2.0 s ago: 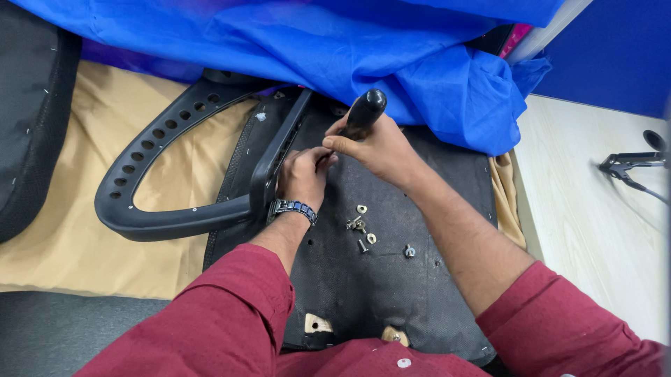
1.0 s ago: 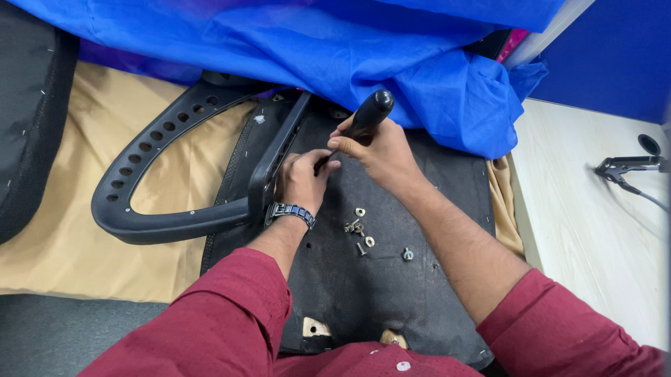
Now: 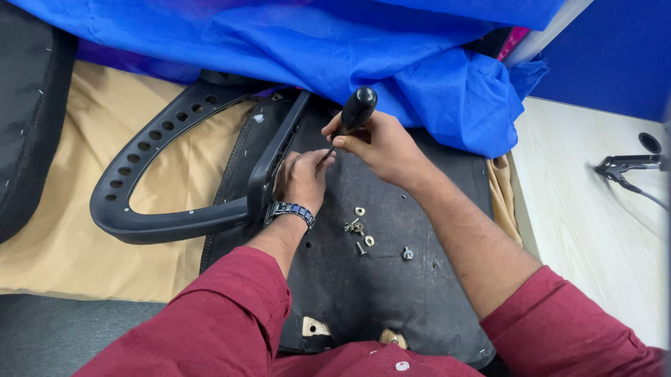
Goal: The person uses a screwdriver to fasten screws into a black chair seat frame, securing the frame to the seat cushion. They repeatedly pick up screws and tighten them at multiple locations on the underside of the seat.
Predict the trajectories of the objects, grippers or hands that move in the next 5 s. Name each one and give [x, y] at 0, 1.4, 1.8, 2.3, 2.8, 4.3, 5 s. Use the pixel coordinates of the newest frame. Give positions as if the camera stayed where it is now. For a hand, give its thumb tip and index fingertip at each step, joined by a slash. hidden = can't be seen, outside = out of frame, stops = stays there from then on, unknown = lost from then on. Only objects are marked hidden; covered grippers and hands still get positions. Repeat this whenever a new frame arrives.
black-handled screwdriver: [352, 116] [353, 116] [349, 117] [347, 113] [351, 113] [339, 116] [336, 110]
right hand: [333, 144]/[331, 131] [329, 144]/[337, 125] [326, 149]/[330, 124] [336, 143]/[332, 122] [331, 143]/[342, 121] [323, 138]/[326, 125] [322, 137]/[323, 126]

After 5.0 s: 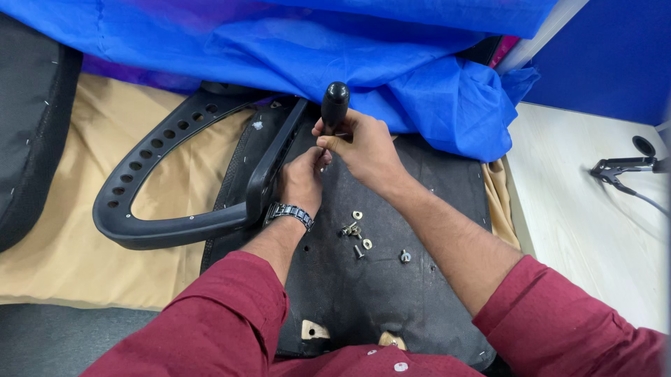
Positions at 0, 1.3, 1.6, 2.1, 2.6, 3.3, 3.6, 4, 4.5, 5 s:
right hand: [319, 142]/[320, 131] [322, 135]/[321, 118] [323, 141]/[331, 124] [320, 144]/[319, 132] [318, 146]/[318, 135] [320, 147]/[324, 131] [323, 146]/[322, 134] [321, 142]/[332, 129] [325, 140]/[329, 127] [323, 144]/[323, 133]

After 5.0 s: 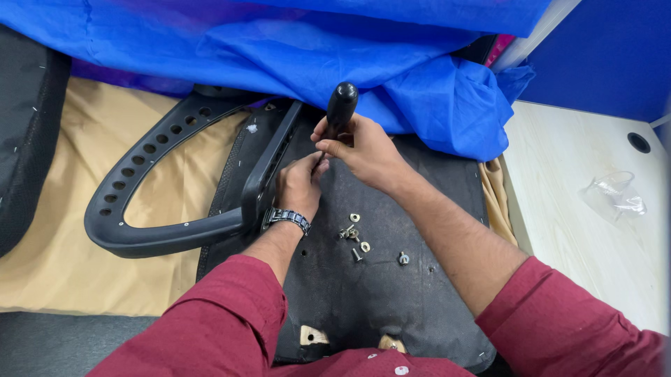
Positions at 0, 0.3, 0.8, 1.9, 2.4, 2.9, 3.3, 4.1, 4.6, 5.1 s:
black-handled screwdriver: [338, 115] [333, 118] [333, 113] [392, 111] [428, 115] [427, 113] [417, 139] [384, 196] [391, 211] [386, 205]
blue fabric sheet: [335, 53] [335, 53] [335, 53] [335, 53] [359, 49] [368, 47] [354, 74] stops
left hand: [325, 162]/[321, 155] [326, 160]/[322, 155] [329, 162]/[323, 154] [336, 170]/[332, 161] [362, 128]/[353, 95] [344, 85]/[326, 56] [339, 138]/[332, 107] [296, 239]/[298, 226] [342, 235]/[343, 226] [354, 234]/[347, 219]
right hand: [318, 145]/[319, 134] [314, 147]/[313, 137] [319, 146]/[318, 133] [371, 122]/[374, 116] [410, 121]/[411, 115] [417, 123]/[423, 108] [415, 149]/[418, 122] [377, 207]/[384, 179] [382, 224]/[382, 199] [370, 222]/[370, 216]

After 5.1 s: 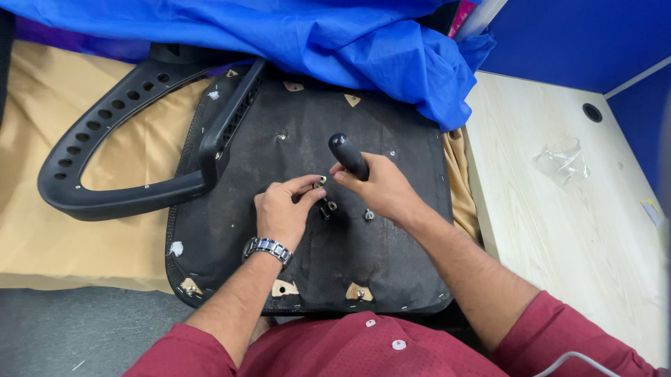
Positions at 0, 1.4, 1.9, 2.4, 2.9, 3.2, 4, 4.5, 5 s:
black-handled screwdriver: [354, 163] [353, 193] [349, 190] [359, 185] [354, 182] [363, 177] [348, 170] stops
long silver screw: [318, 185] [327, 204] [330, 200] [333, 195] [330, 193] [324, 184] [319, 183] [318, 191] [321, 185]
left hand: [322, 192]/[316, 178] [333, 213]/[335, 196] [334, 215]/[334, 197] [337, 204]/[337, 188] [339, 201]/[335, 186] [328, 189]/[329, 177] [326, 190]/[318, 178] [325, 200]/[323, 182] [317, 186]/[316, 180]
right hand: [338, 180]/[339, 175] [335, 205]/[336, 199] [336, 206]/[339, 204] [342, 195]/[340, 193] [339, 192]/[340, 193] [341, 186]/[341, 177] [325, 180]/[327, 182] [327, 192]/[329, 189] [327, 187]/[326, 184]

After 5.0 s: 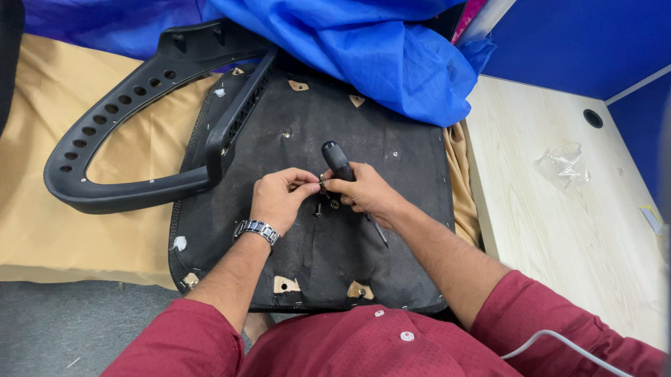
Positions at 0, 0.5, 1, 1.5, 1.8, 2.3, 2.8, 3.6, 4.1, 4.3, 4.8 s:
black-handled screwdriver: [345, 173] [344, 172] [337, 172] [339, 170] [342, 168] [339, 173] [348, 170] [346, 170] [344, 172] [347, 171] [381, 161]
long silver screw: [320, 183] [321, 183] [317, 183] [316, 182] [316, 181] [315, 180] [319, 177] [314, 182] [319, 184] [321, 181] [356, 170]
left hand: [316, 184]/[315, 178] [317, 185]/[316, 178] [311, 180]/[313, 175] [312, 180]/[313, 177] [311, 179]/[315, 175] [309, 176]/[313, 174] [310, 175]/[313, 172] [321, 187]/[319, 171] [328, 191]/[318, 180] [326, 190]/[318, 180] [328, 185]/[329, 174]
right hand: [326, 185]/[325, 182] [324, 177]/[327, 185] [317, 186]/[321, 179] [316, 187]/[318, 179] [318, 176]/[326, 191] [318, 184]/[324, 187] [328, 183]/[323, 173] [322, 180]/[322, 180] [330, 178]/[324, 181] [332, 177]/[329, 180] [362, 161]/[364, 169]

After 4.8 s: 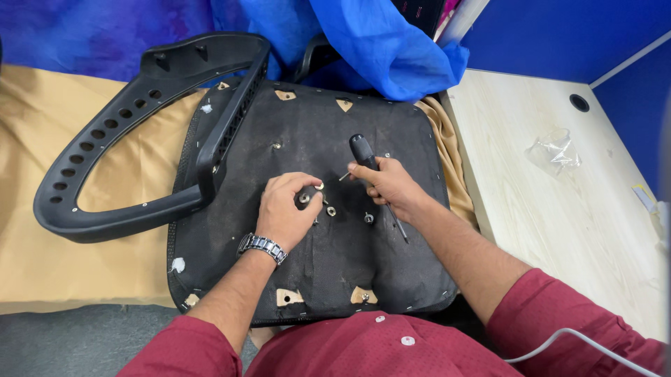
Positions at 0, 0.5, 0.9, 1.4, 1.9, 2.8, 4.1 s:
black-handled screwdriver: [369, 165] [397, 124] [379, 92] [363, 84] [385, 57] [384, 49] [388, 43]
long silver screw: [345, 176] [372, 126] [356, 97] [341, 92] [345, 96] [344, 94] [353, 90]
left hand: [318, 194]/[318, 183] [339, 134]/[343, 132] [343, 98]/[349, 93] [348, 97]/[347, 86] [347, 97]/[347, 93] [354, 102]/[348, 88] [359, 92]/[350, 88]
right hand: [350, 167]/[353, 174] [379, 124]/[377, 127] [364, 93]/[363, 97] [344, 89]/[351, 96] [384, 38]/[385, 41] [372, 50]/[380, 37] [365, 59]/[372, 50]

